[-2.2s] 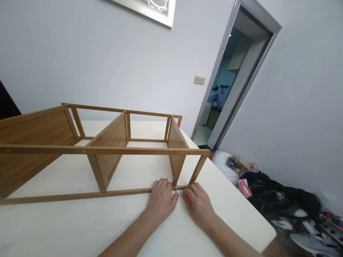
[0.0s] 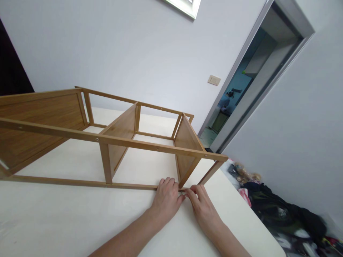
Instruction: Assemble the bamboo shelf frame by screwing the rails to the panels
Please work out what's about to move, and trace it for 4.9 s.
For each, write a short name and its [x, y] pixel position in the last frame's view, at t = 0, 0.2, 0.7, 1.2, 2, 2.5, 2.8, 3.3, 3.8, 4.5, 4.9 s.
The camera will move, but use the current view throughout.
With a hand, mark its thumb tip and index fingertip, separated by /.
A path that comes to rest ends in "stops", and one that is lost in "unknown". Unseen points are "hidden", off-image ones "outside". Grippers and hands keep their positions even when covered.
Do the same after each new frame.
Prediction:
bamboo shelf frame: [120, 140] [119, 140] [119, 140] [123, 134] [143, 136] [158, 140] [159, 139] [159, 139] [159, 139] stops
small metal hex key: [183, 191] [183, 193] [183, 194] [182, 188] [158, 188] [151, 186] [151, 183] [149, 183] [150, 182] [152, 184] [152, 184]
left hand: [181, 193]/[178, 191] [181, 193]/[178, 191] [180, 193]/[178, 191] [161, 188]/[163, 185] [128, 172]/[137, 172] [146, 184]/[150, 177] [148, 185]/[151, 178] stops
right hand: [192, 196]/[184, 192] [191, 198]/[184, 196] [191, 199]/[186, 198] [194, 190]/[184, 189] [171, 189]/[162, 191] [158, 184]/[155, 186] [156, 183]/[152, 185] [157, 184]/[152, 184] [157, 183]/[152, 183] [158, 186]/[155, 186] [158, 185]/[154, 189]

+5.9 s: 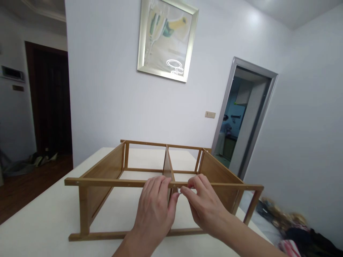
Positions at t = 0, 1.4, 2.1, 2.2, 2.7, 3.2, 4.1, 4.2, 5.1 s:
bamboo shelf frame: [169, 182] [164, 180] [162, 180] [162, 180] [163, 180] [164, 181] [162, 184] [160, 183] [169, 177]
small metal hex key: [179, 191] [174, 185] [174, 183] [174, 183] [173, 186] [175, 187] [174, 186] [173, 185] [186, 175]
left hand: [173, 191]/[173, 180] [172, 186]/[174, 183] [172, 184]/[173, 185] [172, 184]/[173, 184] [173, 185]/[174, 180] [174, 187]/[173, 181] [143, 183]/[143, 169] [124, 175]/[119, 162] [149, 188]/[141, 187]
right hand: [191, 192]/[182, 193] [186, 186]/[179, 195] [178, 182]/[175, 189] [178, 180]/[175, 186] [180, 185]/[176, 186] [182, 186]/[178, 185] [182, 183]/[174, 187] [183, 181]/[175, 188] [190, 177]/[186, 176]

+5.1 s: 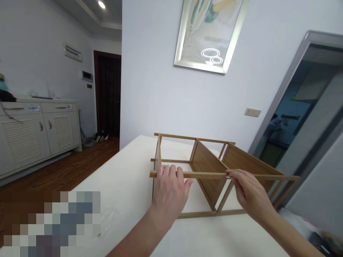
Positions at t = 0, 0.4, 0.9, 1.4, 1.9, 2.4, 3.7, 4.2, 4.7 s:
bamboo shelf frame: [209, 173] [208, 172] [203, 170] [200, 168] [196, 168] [195, 168] [198, 169] [199, 172] [205, 170]
small metal hex key: [228, 176] [181, 180] [162, 178] [162, 177] [162, 176] [160, 175] [160, 177] [155, 186] [154, 226]
left hand: [190, 178]/[183, 176] [166, 180]/[161, 167] [162, 180]/[163, 170] [161, 179]/[162, 170] [161, 178]/[162, 170] [162, 177]/[163, 170] [161, 178]/[163, 170] [155, 187]/[156, 167] [142, 219]/[151, 213]
right hand: [233, 179]/[228, 177] [193, 185]/[183, 180] [172, 181]/[163, 179] [174, 180]/[164, 180] [170, 179]/[165, 182] [169, 176]/[164, 178] [172, 181]/[163, 176] [168, 187]/[157, 187] [161, 228]/[157, 230]

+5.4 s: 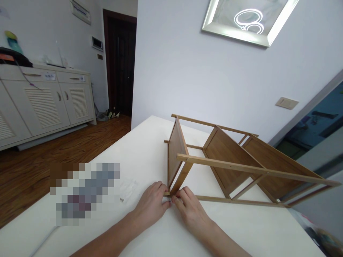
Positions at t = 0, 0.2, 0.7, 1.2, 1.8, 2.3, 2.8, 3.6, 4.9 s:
small metal hex key: [171, 201] [171, 201] [170, 198] [169, 198] [171, 199] [171, 199] [172, 202] [190, 222] [186, 223]
left hand: [166, 201]/[167, 194] [166, 201]/[168, 195] [165, 198]/[168, 195] [166, 198]/[167, 197] [166, 199]/[167, 198] [166, 199]/[167, 197] [164, 199]/[168, 195] [161, 193]/[165, 196] [172, 191]/[162, 180]
right hand: [176, 200]/[172, 202] [177, 200]/[172, 201] [175, 200]/[172, 205] [175, 202]/[173, 206] [177, 201]/[177, 209] [177, 201]/[176, 207] [177, 200]/[177, 204] [200, 224]/[195, 225] [190, 229]/[194, 228]

